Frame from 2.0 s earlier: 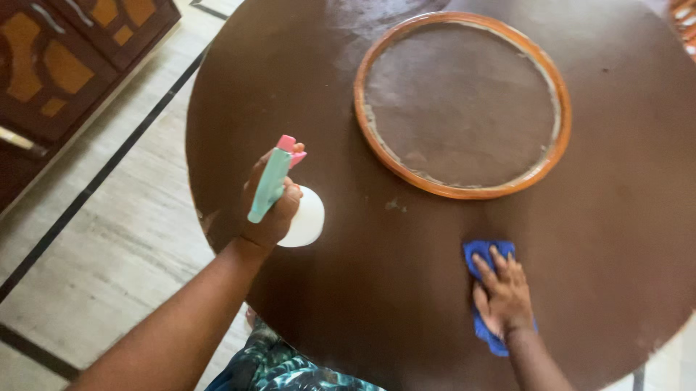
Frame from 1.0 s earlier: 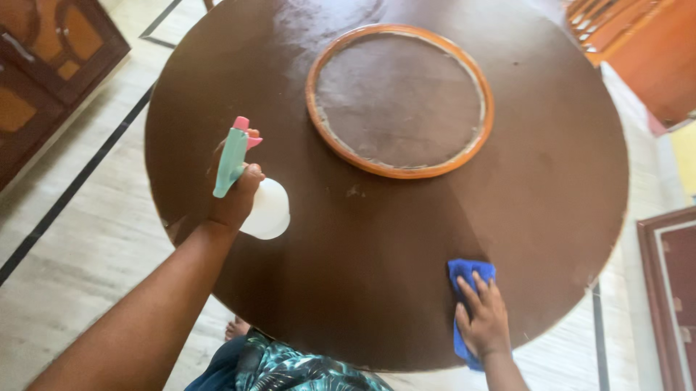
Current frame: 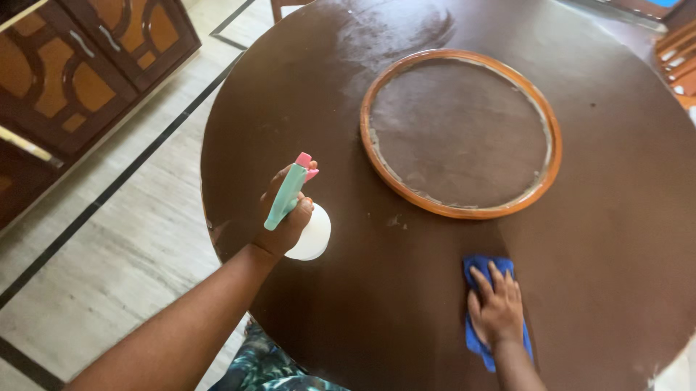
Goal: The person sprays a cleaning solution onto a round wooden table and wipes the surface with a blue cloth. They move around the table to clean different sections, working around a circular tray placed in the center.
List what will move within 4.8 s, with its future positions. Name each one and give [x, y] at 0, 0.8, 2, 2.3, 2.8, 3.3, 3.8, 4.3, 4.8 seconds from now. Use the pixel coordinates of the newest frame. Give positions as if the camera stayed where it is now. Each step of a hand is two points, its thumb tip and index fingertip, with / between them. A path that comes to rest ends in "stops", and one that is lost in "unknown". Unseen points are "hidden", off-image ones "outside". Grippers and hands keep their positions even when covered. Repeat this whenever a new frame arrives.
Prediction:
white spray bottle with teal and pink trigger: [300, 215] [281, 224] [106, 148] [101, 155] [122, 144] [116, 161] [128, 186] [174, 294] [151, 341]
blue cloth: [495, 306] [489, 324] [358, 155] [287, 147] [341, 211] [374, 246] [269, 294] [465, 376] [422, 334]
left hand: [306, 202]/[302, 164] [296, 208]/[292, 167] [115, 136]/[115, 102] [111, 143]/[112, 109] [130, 123]/[127, 85] [127, 147]/[119, 105] [132, 173]/[125, 133] [180, 261]/[168, 214] [150, 301]/[153, 244]
right hand: [471, 293]/[475, 268] [468, 327]/[494, 310] [321, 148]/[338, 132] [264, 158]/[263, 133] [322, 230]/[320, 200] [342, 258]/[348, 229] [254, 314]/[237, 291] outside/[448, 377] [403, 367]/[407, 335]

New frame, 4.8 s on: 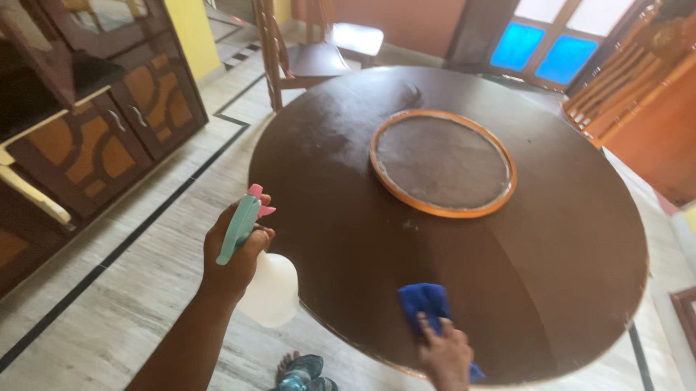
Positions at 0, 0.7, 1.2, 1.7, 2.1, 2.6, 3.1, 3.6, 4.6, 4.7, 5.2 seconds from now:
white spray bottle with teal and pink trigger: [259, 266] [279, 231] [315, 193] [344, 203] [363, 206] [390, 215] [429, 209] [440, 208] [425, 218] [421, 220] [425, 251]
blue cloth: [433, 324] [366, 270] [469, 304] [471, 318] [471, 318] [471, 318] [471, 318] [471, 318] [471, 318] [471, 318] [458, 319]
left hand: [261, 236]/[263, 198] [282, 208]/[279, 176] [322, 179]/[322, 154] [352, 193]/[355, 167] [368, 195]/[367, 170] [391, 201]/[394, 174] [434, 198]/[437, 171] [442, 192]/[454, 169] [424, 203]/[426, 177] [423, 204]/[424, 178] [421, 231]/[418, 202]
right hand: [423, 343]/[422, 315] [367, 291]/[356, 269] [445, 298]/[457, 283] [402, 258]/[403, 231] [422, 251]/[422, 228] [493, 315]/[512, 274] [526, 367]/[565, 335] outside outside outside [467, 298]/[478, 278]

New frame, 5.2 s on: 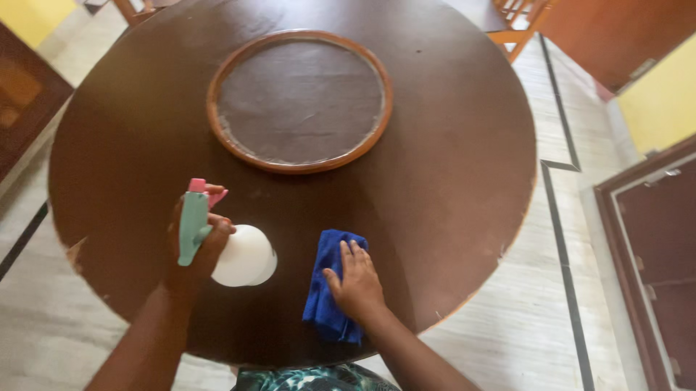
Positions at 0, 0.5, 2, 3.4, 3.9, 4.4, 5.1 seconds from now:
white spray bottle with teal and pink trigger: [227, 245] [222, 249] [211, 322] [298, 271] [294, 262] [292, 261] [297, 274]
blue cloth: [337, 285] [351, 292] [409, 342] [413, 289] [378, 198] [379, 203] [399, 302]
left hand: [218, 221]/[205, 185] [221, 228]/[204, 190] [215, 299]/[201, 262] [295, 260]/[275, 228] [289, 251]/[275, 235] [288, 247]/[269, 222] [286, 256]/[261, 222]
right hand: [326, 270]/[344, 243] [335, 301]/[334, 267] [414, 356]/[393, 326] [405, 302]/[387, 282] [360, 192]/[348, 176] [358, 206]/[345, 189] [398, 338]/[378, 309]

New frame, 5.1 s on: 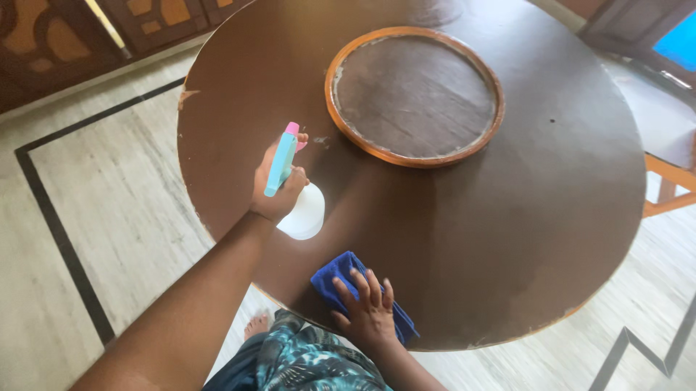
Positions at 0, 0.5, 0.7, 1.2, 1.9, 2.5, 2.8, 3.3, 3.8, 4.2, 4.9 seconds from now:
blue cloth: [361, 299] [364, 290] [383, 287] [390, 281] [499, 262] [430, 294] [401, 315] [457, 307] [518, 296] [457, 308] [345, 315]
right hand: [335, 315]/[337, 280] [356, 299]/[351, 270] [400, 272]/[400, 250] [361, 268]/[385, 243] [483, 241]/[503, 226] [403, 285]/[415, 258] [372, 312]/[381, 280] [437, 293]/[450, 269] [507, 278]/[524, 264] [438, 292]/[456, 272] [323, 308]/[337, 279]

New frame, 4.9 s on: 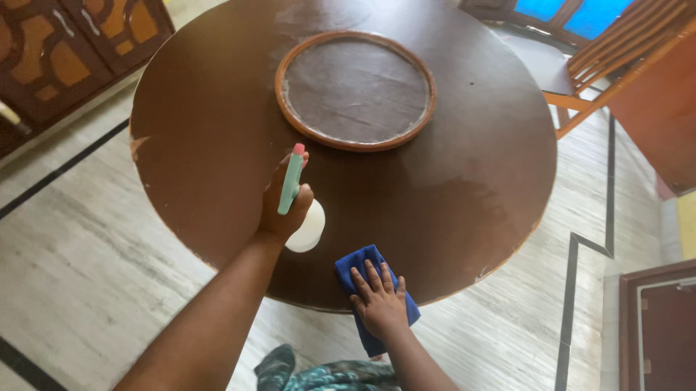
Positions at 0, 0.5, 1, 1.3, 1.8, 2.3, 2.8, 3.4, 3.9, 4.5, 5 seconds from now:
white spray bottle with teal and pink trigger: [299, 211] [305, 209] [304, 213] [309, 220] [324, 227] [329, 236] [331, 242] [328, 245] [328, 243] [328, 240] [332, 236]
blue cloth: [375, 296] [415, 287] [491, 257] [501, 238] [471, 198] [428, 221] [455, 253] [486, 229] [482, 231] [482, 231] [471, 207]
left hand: [304, 188]/[296, 151] [306, 188]/[301, 154] [301, 195]/[287, 165] [301, 205]/[281, 174] [313, 212]/[288, 185] [320, 224]/[291, 196] [320, 226]/[292, 199] [321, 227]/[292, 199] [320, 226]/[292, 196] [321, 225]/[292, 195] [326, 223]/[295, 195]
right hand: [354, 298]/[355, 269] [395, 282]/[400, 256] [474, 252]/[480, 229] [481, 236]/[482, 212] [452, 196]/[450, 176] [409, 229]/[400, 208] [439, 264]/[425, 242] [466, 233]/[464, 210] [461, 233]/[462, 210] [460, 232]/[457, 208] [449, 201]/[449, 180]

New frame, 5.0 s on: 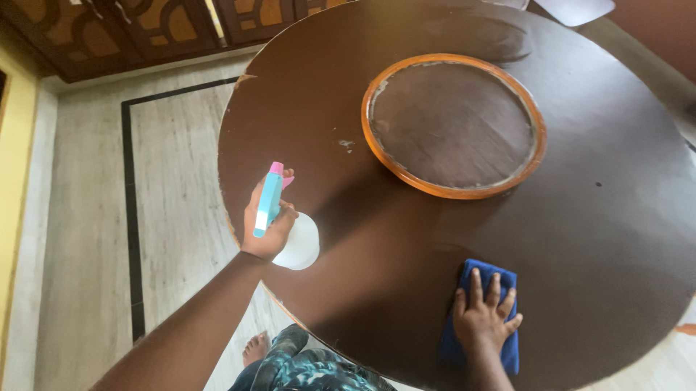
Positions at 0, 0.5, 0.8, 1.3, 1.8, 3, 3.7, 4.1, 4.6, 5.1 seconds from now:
white spray bottle with teal and pink trigger: [285, 226] [285, 221] [278, 218] [273, 197] [272, 190] [277, 203] [282, 212] [282, 214] [287, 209] [287, 206]
blue cloth: [482, 315] [487, 292] [483, 295] [421, 278] [376, 277] [470, 281] [491, 370] [492, 332] [492, 241] [492, 247]
left hand: [288, 211]/[278, 169] [290, 207]/[284, 168] [287, 202]/[282, 163] [284, 191]/[291, 159] [282, 186]/[294, 157] [276, 191]/[280, 152] [280, 197]/[278, 159] [280, 197]/[276, 162] [285, 196]/[276, 161] [285, 191]/[278, 153]
right hand: [461, 291]/[479, 270] [465, 266]/[484, 250] [463, 267]/[481, 252] [400, 259]/[417, 241] [354, 260]/[368, 238] [452, 260]/[467, 242] [466, 355]/[484, 333] [469, 307]/[481, 285] [478, 220]/[479, 203] [477, 234]/[478, 211]

